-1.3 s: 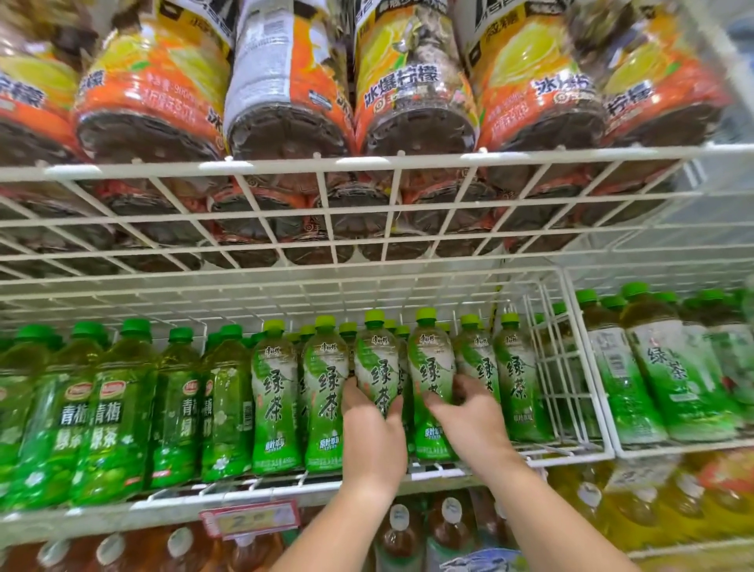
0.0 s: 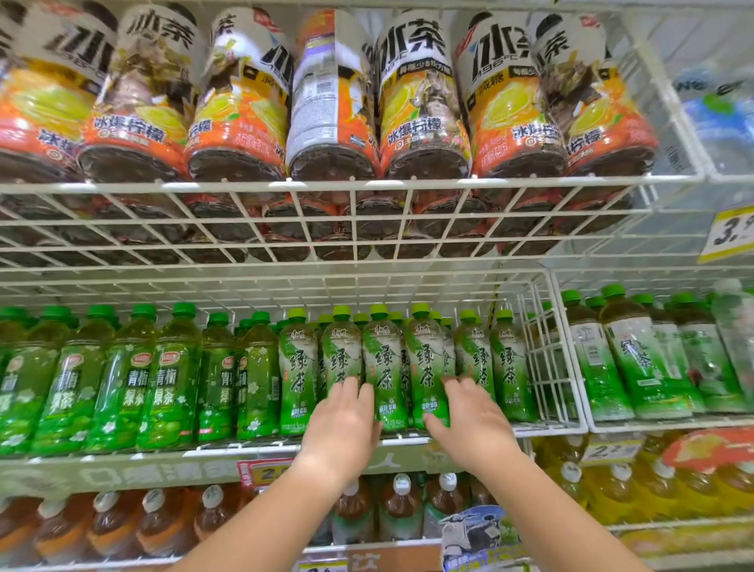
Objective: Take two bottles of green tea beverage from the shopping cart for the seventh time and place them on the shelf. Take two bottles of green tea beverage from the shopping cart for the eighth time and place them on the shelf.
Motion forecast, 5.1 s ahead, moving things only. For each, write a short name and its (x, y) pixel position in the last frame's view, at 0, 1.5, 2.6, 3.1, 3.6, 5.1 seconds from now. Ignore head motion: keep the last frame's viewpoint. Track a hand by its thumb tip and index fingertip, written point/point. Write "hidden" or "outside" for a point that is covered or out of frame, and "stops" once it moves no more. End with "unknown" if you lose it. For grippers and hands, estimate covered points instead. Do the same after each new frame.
left hand: (383, 415)/(369, 388) (417, 271)/(390, 183) unknown
right hand: (423, 409)/(444, 376) (497, 274)/(516, 214) unknown

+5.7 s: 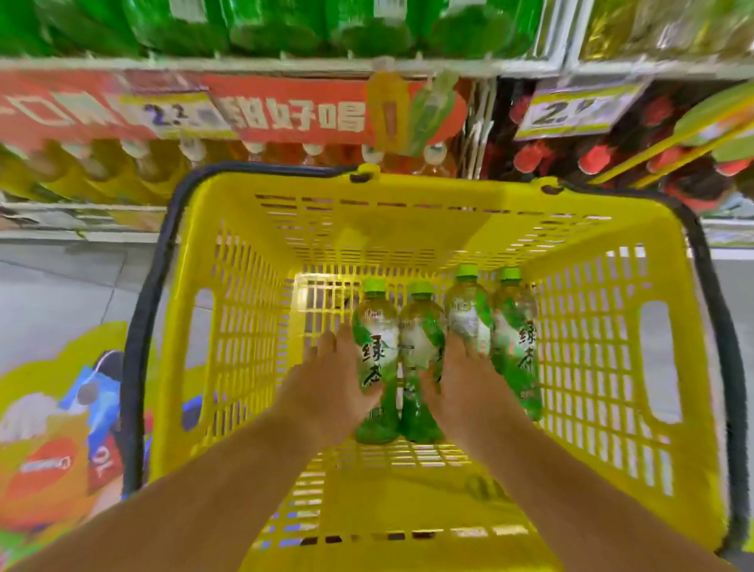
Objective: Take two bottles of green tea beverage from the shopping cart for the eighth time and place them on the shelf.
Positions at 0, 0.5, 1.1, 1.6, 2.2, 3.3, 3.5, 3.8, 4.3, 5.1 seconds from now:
green tea bottle with lime cap: (376, 360) (357, 362) (349, 358) (215, 261) hidden hidden hidden hidden hidden hidden
green tea bottle with lime cap: (421, 361) (406, 366) (422, 356) (589, 273) hidden hidden hidden hidden hidden hidden
left hand: (388, 380)/(347, 320) (372, 382)/(351, 365) (367, 383)/(335, 360) (297, 379)/(198, 332) unknown
right hand: (422, 368)/(445, 343) (386, 367)/(420, 386) (407, 366)/(429, 383) (512, 317)/(585, 293) unknown

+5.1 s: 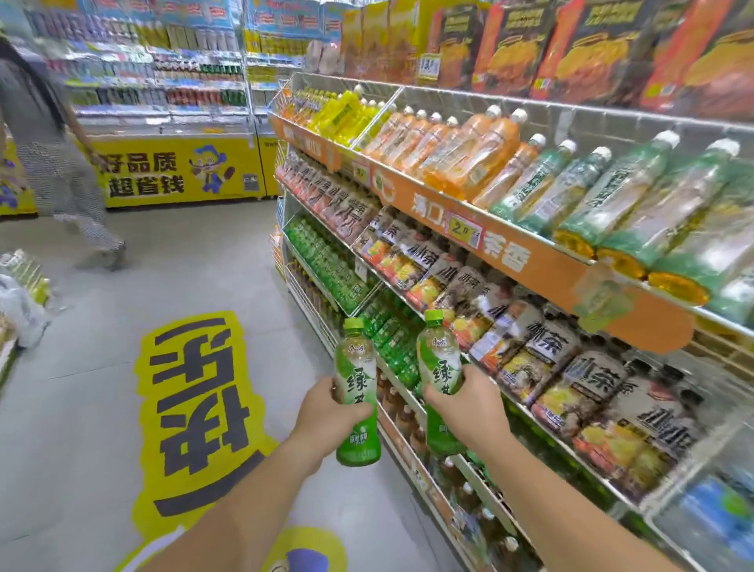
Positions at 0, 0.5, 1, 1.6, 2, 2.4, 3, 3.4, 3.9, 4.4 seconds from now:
green tea bottle with lime cap: (356, 392) (407, 334) (436, 402) (490, 464) (526, 474) (533, 479) (538, 483) (537, 482) stops
green tea bottle with lime cap: (441, 382) (458, 353) (484, 428) (520, 504) (557, 511) stops
left hand: (367, 414)/(358, 397) (413, 356)/(394, 346) (431, 429)/(434, 413) (489, 485)/(490, 471) (525, 487)/(526, 475) (530, 490)/(532, 472) (537, 490)/(534, 469) (532, 493)/(527, 486) (519, 496)/(531, 484) (504, 498)/(522, 483)
right hand: (426, 385)/(452, 386) (447, 353)/(470, 362) (472, 429)/(485, 446) (512, 502)/(529, 519) (545, 504)/(573, 522) (547, 495)/(584, 518) (554, 502)/(569, 508) (548, 508)/(562, 510) (540, 518)/(560, 529) (519, 522)/(544, 520)

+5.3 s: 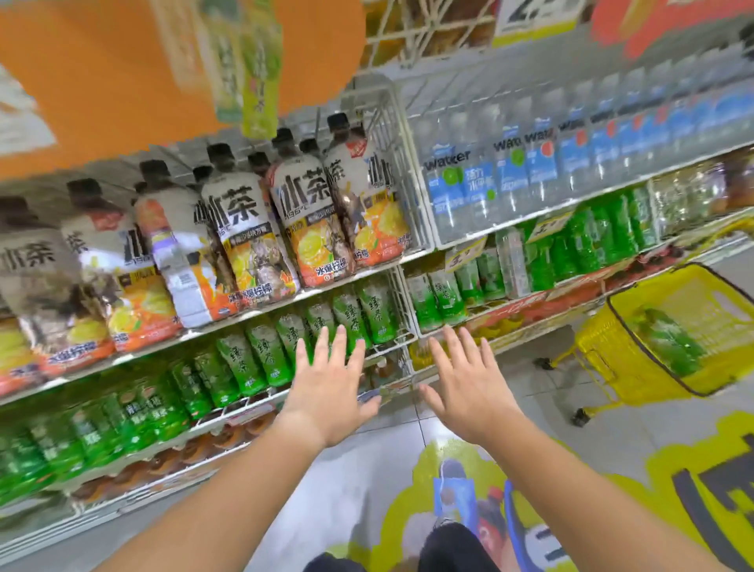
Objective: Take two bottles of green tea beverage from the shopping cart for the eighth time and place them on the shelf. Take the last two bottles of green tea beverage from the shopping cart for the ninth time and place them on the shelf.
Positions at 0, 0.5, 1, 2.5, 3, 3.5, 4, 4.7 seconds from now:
left hand: (382, 394)/(361, 334) (483, 413)/(475, 295) outside outside outside outside/(734, 268) (706, 344)/(667, 317) (681, 354)/(666, 350)
right hand: (421, 381)/(437, 343) (583, 435)/(620, 389) outside outside outside outside (704, 327)/(688, 312) (671, 337)/(679, 335)

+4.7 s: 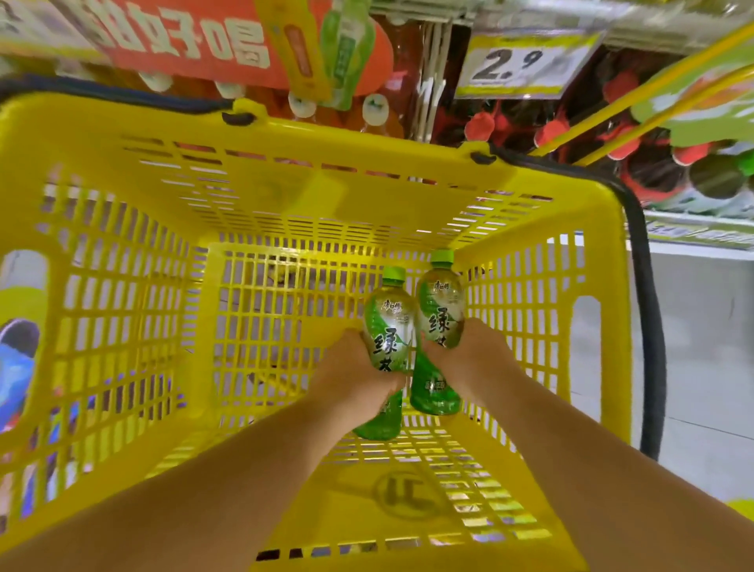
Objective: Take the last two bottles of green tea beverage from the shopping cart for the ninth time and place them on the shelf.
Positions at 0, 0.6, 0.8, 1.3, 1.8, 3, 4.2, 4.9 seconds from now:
green tea bottle with lime cap: (386, 353) (342, 355) (313, 350) hidden hidden hidden hidden hidden
green tea bottle with lime cap: (438, 333) (445, 349) (472, 345) hidden hidden hidden hidden hidden
left hand: (399, 381)/(376, 356) (360, 390)/(332, 358) (336, 404)/(285, 355) unknown
right hand: (421, 337)/(442, 343) (420, 371)/(435, 359) (441, 380)/(462, 364) unknown

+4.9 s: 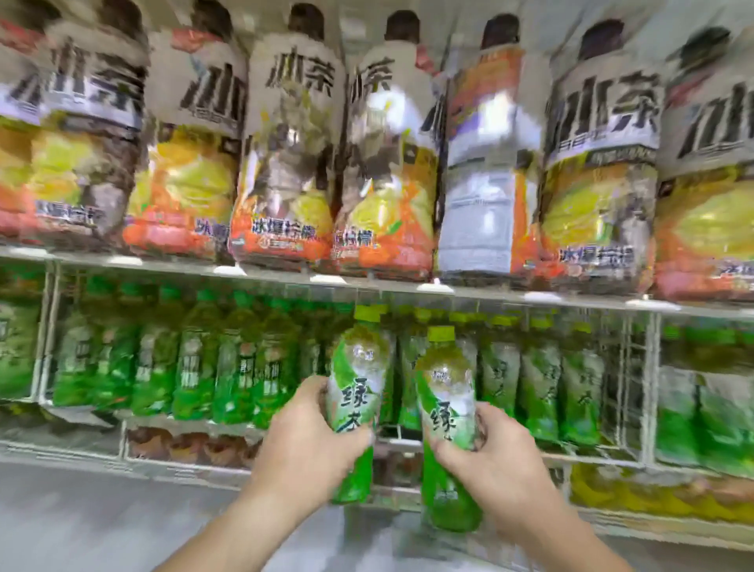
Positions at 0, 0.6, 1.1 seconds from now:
green tea bottle with lime cap: (356, 401) (390, 367) (394, 385)
green tea bottle with lime cap: (448, 427) (440, 372) (438, 389)
left hand: (370, 433)/(348, 405) (402, 379)/(392, 370) (413, 392)/(388, 376)
right hand: (431, 444)/(451, 443) (427, 380)/(445, 365) (424, 389)/(446, 388)

